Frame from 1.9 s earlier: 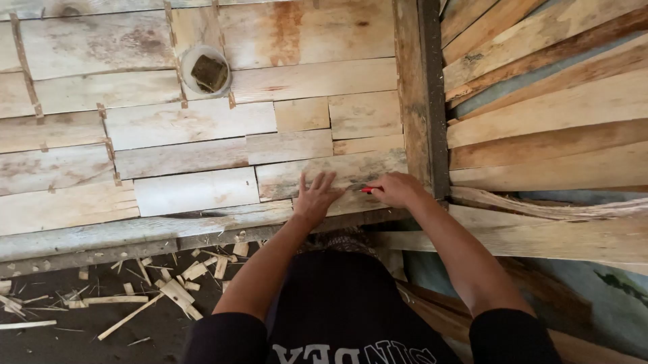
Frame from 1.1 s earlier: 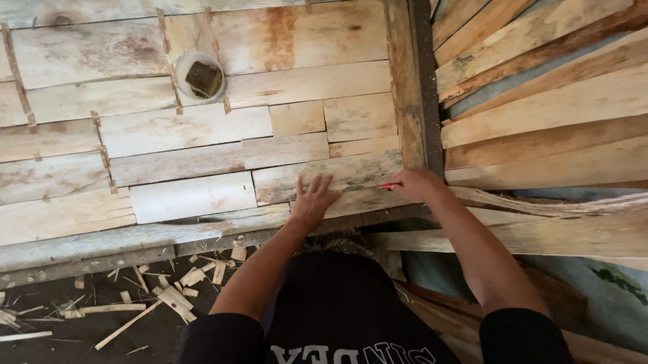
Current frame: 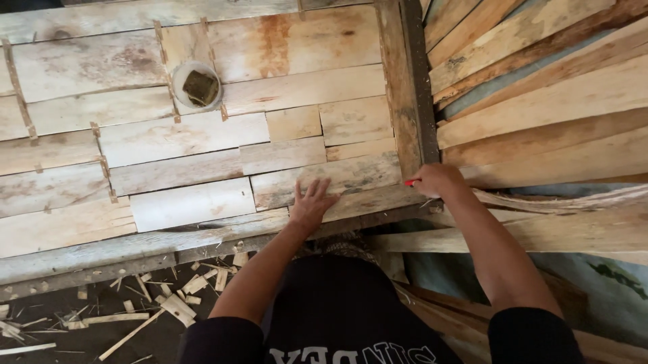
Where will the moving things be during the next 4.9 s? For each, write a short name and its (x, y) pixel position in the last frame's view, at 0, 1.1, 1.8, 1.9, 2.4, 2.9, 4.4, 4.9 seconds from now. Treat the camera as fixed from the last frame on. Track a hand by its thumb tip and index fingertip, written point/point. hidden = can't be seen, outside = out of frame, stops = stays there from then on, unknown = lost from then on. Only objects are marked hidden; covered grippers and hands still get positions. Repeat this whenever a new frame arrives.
red utility knife: (411, 183) (399, 152) (400, 144) (401, 145) (400, 143) (387, 162) (334, 147) (330, 151)
left hand: (321, 209)/(337, 196) (335, 188)/(337, 161) (333, 187)/(340, 160) (332, 187)/(340, 160) (332, 188)/(333, 157) (335, 189)/(333, 157) stops
right hand: (418, 185)/(412, 183) (386, 163)/(400, 160) (391, 149)/(398, 146) (390, 151)/(399, 146) (392, 145)/(405, 141) (385, 167)/(391, 155) (346, 157)/(336, 140) (340, 163)/(333, 146)

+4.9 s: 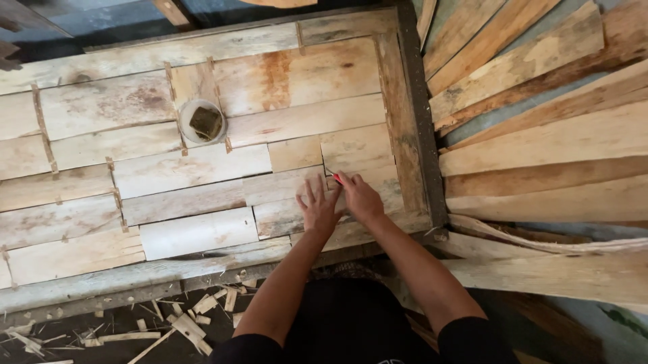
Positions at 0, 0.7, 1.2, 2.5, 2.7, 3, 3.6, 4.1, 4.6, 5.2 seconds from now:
red utility knife: (336, 177) (339, 180) (344, 184) (325, 190) (323, 193) (324, 193) (320, 192) (319, 192) (319, 197) (283, 203)
left hand: (343, 216)/(339, 182) (341, 216)/(321, 182) (337, 216)/(314, 181) (283, 216)/(260, 193) (281, 217)/(260, 193) (282, 218)/(261, 194) (283, 217)/(278, 193) (282, 218)/(278, 194) (272, 210)/(268, 195) (232, 220)/(228, 227)
right hand: (346, 189)/(339, 172) (349, 192)/(343, 172) (347, 193)/(344, 179) (326, 199)/(327, 184) (325, 202)/(324, 186) (326, 202)/(326, 187) (324, 202)/(323, 189) (321, 201)/(321, 185) (319, 206)/(320, 192) (281, 206)/(284, 201)

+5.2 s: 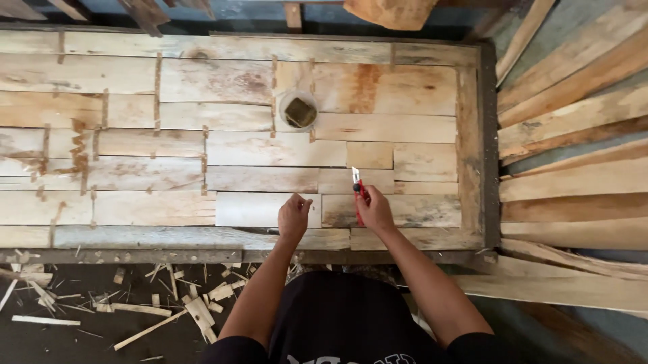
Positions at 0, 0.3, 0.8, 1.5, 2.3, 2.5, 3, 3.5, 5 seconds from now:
red utility knife: (358, 194) (334, 193) (330, 196) (304, 183) (171, 167) (168, 166) (123, 142) (145, 151) (145, 151)
strip of brown paper tape: (78, 148) (78, 148) (78, 148) (78, 148) (78, 148) (85, 155) (85, 162) (143, 160) (213, 151)
left hand: (311, 199)/(304, 206) (288, 201)/(291, 200) (289, 208)/(290, 204) (266, 200)/(266, 197) (93, 166)/(80, 158) (95, 166)/(85, 157) (122, 169)/(120, 163) (158, 158)/(161, 156) (205, 152)/(206, 143)
right hand: (358, 196)/(361, 192) (333, 194)/(338, 187) (328, 198)/(334, 193) (302, 183)/(305, 177) (159, 166)/(165, 158) (160, 159)/(167, 151) (113, 163)/(99, 145) (162, 160)/(170, 158) (215, 151)/(221, 141)

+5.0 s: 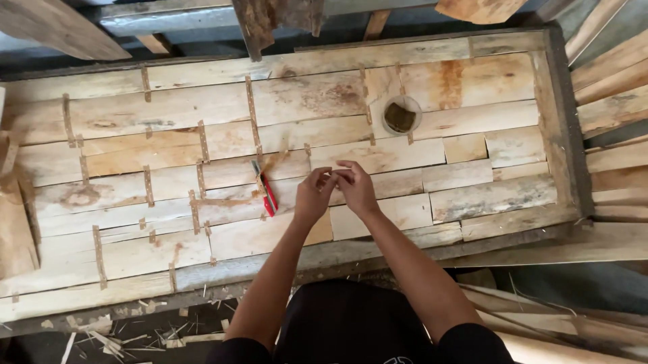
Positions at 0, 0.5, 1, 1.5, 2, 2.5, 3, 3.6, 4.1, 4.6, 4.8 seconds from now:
strip of brown paper tape: (331, 176) (347, 183) (383, 166) (386, 129) (384, 127) (384, 132) (388, 134) (384, 146) (379, 157) (396, 178) (399, 188)
left hand: (336, 179)/(329, 169) (344, 185)/(345, 181) (377, 175)/(377, 176) (389, 126)/(387, 133) (388, 121)/(378, 131) (391, 126)/(384, 138) (396, 127)/(392, 143) (384, 151)/(384, 159) (380, 158)/(379, 166) (393, 179)/(388, 190) (393, 197)/(390, 208)
right hand: (336, 175)/(338, 164) (348, 177)/(350, 172) (393, 150)/(393, 150) (389, 120)/(404, 98) (384, 123)/(405, 98) (383, 128)/(404, 104) (384, 125)/(408, 101) (384, 127)/(406, 106) (398, 115)/(407, 108) (401, 168)/(401, 157) (407, 173)/(408, 167)

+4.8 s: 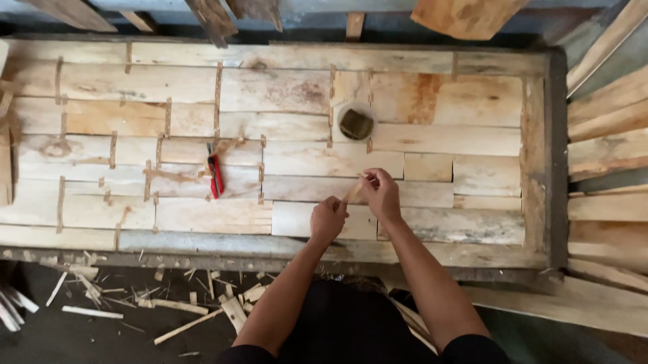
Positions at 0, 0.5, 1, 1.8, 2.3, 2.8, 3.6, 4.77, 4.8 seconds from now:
strip of brown paper tape: (352, 192) (329, 217) (285, 235) (273, 228) stops
left hand: (346, 200)/(342, 210) (322, 227)/(318, 236) (277, 251)/(278, 252) (273, 243)/(274, 246) stops
right hand: (362, 178)/(366, 173) (343, 200)/(346, 197) (294, 213)/(296, 215) (278, 202)/(281, 201) (277, 203)/(280, 202) (277, 202)/(282, 202) (279, 202)/(284, 199) (275, 213)/(286, 199) (275, 212)/(287, 198)

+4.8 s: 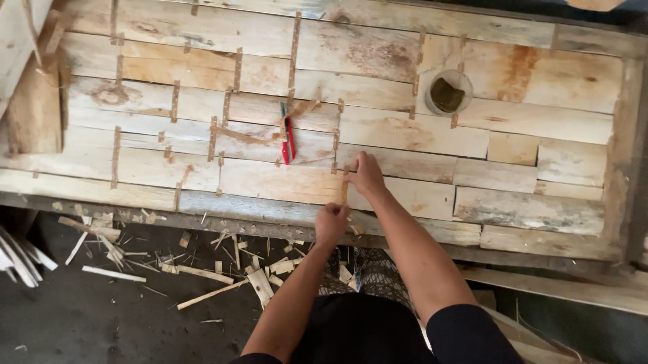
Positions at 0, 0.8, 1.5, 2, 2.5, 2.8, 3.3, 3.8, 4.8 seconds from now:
strip of brown paper tape: (344, 193) (366, 207) (325, 216) (322, 199) (328, 199) (338, 204) (343, 214) stops
left hand: (347, 206)/(343, 212) (366, 213)/(362, 215) (319, 192)/(317, 197) (320, 194)/(317, 199) (328, 201)/(327, 209) (335, 207)/(331, 214) (342, 220)/(341, 230) (341, 215)/(339, 221) (341, 216)/(342, 223)
right hand: (344, 179)/(358, 164) (344, 177)/(360, 152) (345, 173)/(359, 164) (344, 163)/(360, 162) (350, 188)/(348, 175) (341, 201)/(346, 195) (346, 201)/(350, 199) (342, 198)/(347, 196) (342, 197)/(349, 196)

